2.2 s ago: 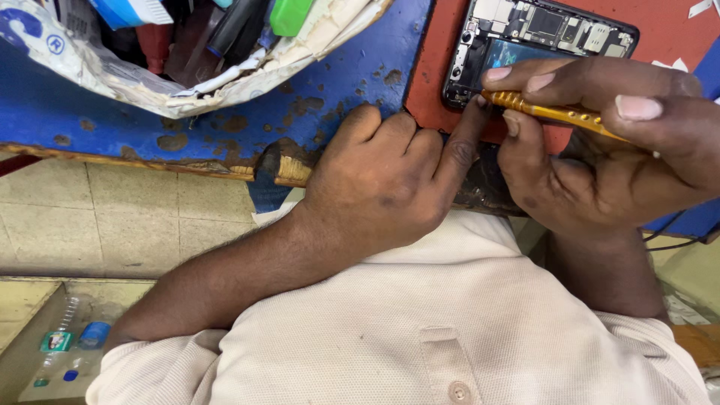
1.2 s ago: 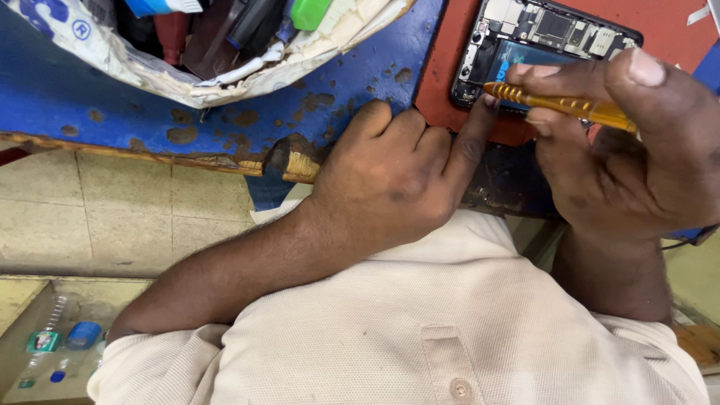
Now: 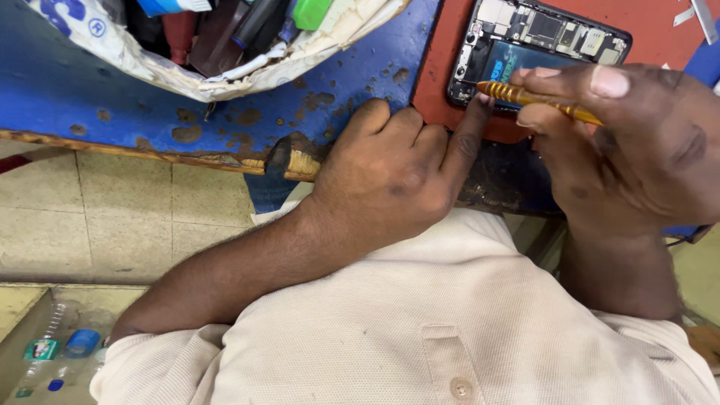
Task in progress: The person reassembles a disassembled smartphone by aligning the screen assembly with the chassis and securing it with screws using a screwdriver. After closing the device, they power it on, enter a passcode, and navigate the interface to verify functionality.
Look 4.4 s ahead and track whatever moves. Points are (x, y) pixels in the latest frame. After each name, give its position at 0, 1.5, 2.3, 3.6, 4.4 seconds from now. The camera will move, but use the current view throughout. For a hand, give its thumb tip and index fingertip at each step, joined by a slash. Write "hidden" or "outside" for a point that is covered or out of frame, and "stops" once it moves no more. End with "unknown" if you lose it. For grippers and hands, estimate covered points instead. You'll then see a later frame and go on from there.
gold screwdriver: (546, 104) (548, 104) hidden (652, 216) (667, 221)
left hand: (451, 145)/(476, 100) (447, 149)/(475, 98) (434, 151)/(468, 104) (416, 149)/(447, 118) (402, 158)/(439, 122)
right hand: (535, 102)/(593, 68) (535, 102)/(578, 74) (632, 165)/(687, 155) (625, 202)/(650, 198) (634, 202)/(650, 196)

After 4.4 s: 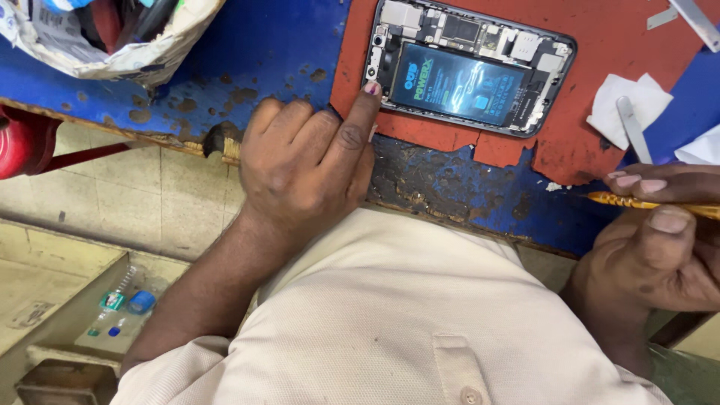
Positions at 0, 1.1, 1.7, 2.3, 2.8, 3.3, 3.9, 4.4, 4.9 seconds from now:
gold screwdriver: (664, 206) outside outside stops
left hand: (349, 127)/(372, 86) (326, 97)/(354, 81) (387, 3)/outside outside outside outside (509, 7)/outside outside outside
right hand: (661, 191)/(677, 183) outside (622, 164)/(668, 142) outside unknown

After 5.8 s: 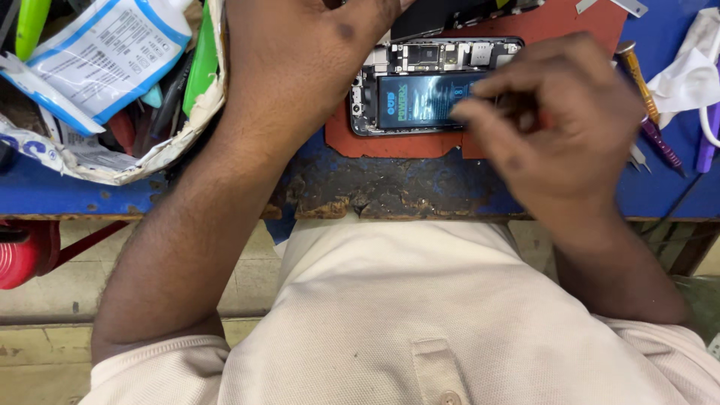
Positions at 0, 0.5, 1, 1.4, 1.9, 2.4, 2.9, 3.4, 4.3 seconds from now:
black phone screen assembly: (445, 3) (440, 2) (413, 12) (385, 16) (489, 26) (498, 27) (494, 16) (507, 3) (500, 6)
right hand: (461, 112)/(486, 89) (569, 65)/(567, 46) (609, 68)/(611, 42) (662, 60)/(666, 35) (540, 101)/(608, 26) (512, 106)/outside (503, 105)/outside (503, 95)/outside (580, 50)/outside

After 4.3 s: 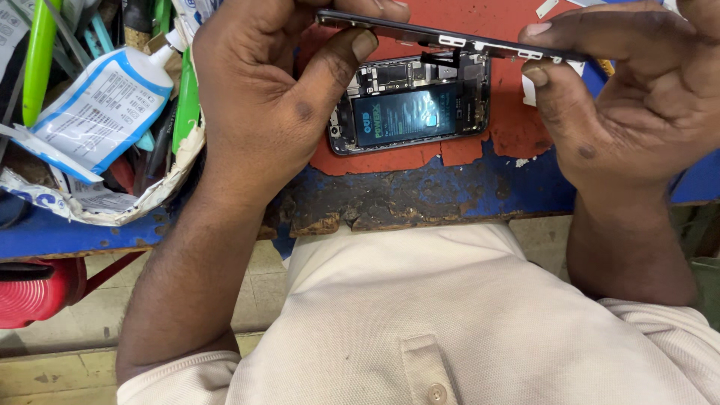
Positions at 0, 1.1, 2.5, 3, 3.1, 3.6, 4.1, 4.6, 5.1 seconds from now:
black phone screen assembly: (452, 39) (435, 55) (448, 53) (451, 48) (455, 46) (402, 28) (406, 48) (401, 45) (380, 37)
purple screwdriver: hidden hidden hidden hidden hidden (625, 124) (582, 111) (668, 94) (570, 118)
left hand: (365, 31)/(362, 19) (323, 15)/(338, 53) (322, 0)/(363, 13) (342, 25)/(371, 24) (353, 30)/(371, 27) (383, 47)/outside (415, 90)/(377, 6) (433, 101)/(383, 7) (429, 95)/(361, 14)
right hand: (545, 66)/outside (528, 41)/(550, 53) (535, 38)/(547, 56) (557, 30)/(559, 42) (562, 30)/(564, 40) (689, 59)/(700, 52) (593, 139)/(603, 115) (596, 137)/(613, 107) (661, 106)/(663, 109)

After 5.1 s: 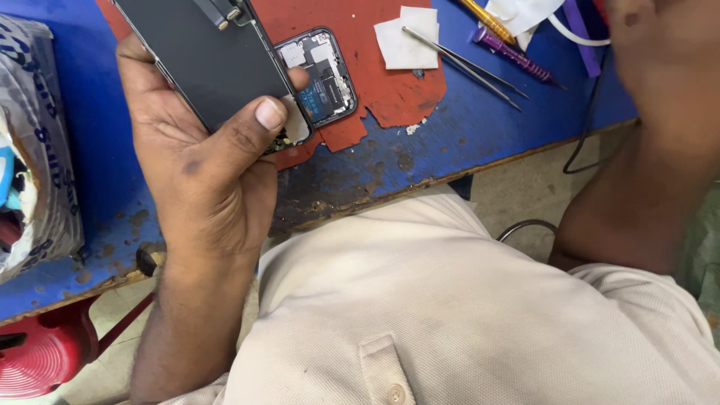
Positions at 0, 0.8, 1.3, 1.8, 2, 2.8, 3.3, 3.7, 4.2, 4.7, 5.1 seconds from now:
black phone screen assembly: (208, 54) (225, 79) (213, 83) (215, 81) (215, 81) (217, 83) (207, 88) (210, 90) (200, 90) stops
purple screwdriver: (515, 56) (581, 34) (449, 90) (448, 91) (449, 91) (447, 90) (441, 92) (438, 90) (427, 98) (425, 98) (432, 92)
left hand: (281, 100)/(190, 32) (292, 115)/(185, 19) (290, 132)/(188, 34) (294, 133)/(197, 40) (295, 133)/(197, 38) (291, 136)/(194, 36) (288, 133)/(190, 42) (287, 134)/(188, 42) (278, 130)/(180, 39) (281, 132)/(184, 44) (278, 133)/(184, 45)
right hand: (611, 13)/(618, 15) (518, 90)/(534, 57) (408, 105)/(410, 68) (409, 101)/(412, 82) (412, 97)/(412, 79) (410, 100)/(408, 81) (383, 130)/(416, 61) (389, 106)/(421, 64) (376, 120)/(424, 71) (378, 105)/(400, 66) (379, 100)/(396, 70)

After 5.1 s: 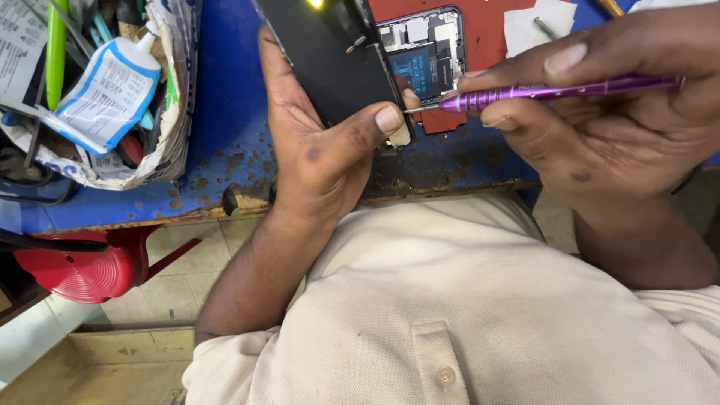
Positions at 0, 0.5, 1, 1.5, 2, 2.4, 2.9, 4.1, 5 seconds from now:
black phone screen assembly: (331, 56) (335, 60) (341, 62) (371, 59) (376, 101) (367, 159) (378, 157) stops
purple screwdriver: (551, 92) (556, 93) (602, 57) (500, 91) (498, 150) outside hidden hidden hidden
left hand: (398, 108)/(323, 11) (400, 109)/(317, 9) (387, 115)/(320, 7) (397, 114)/(346, 39) (350, 62)/(328, 29) (369, 129)/(352, 84) (390, 122)/(372, 91) (390, 128)/(370, 91) (391, 129)/(374, 98)
right hand: (505, 92)/(539, 63) (505, 92)/(513, 70) (557, 79)/(575, 35) (448, 127)/(453, 82) (442, 166)/(453, 141) (652, 38)/(694, 8) (633, 23)/outside (622, 4)/outside outside/(682, 15)

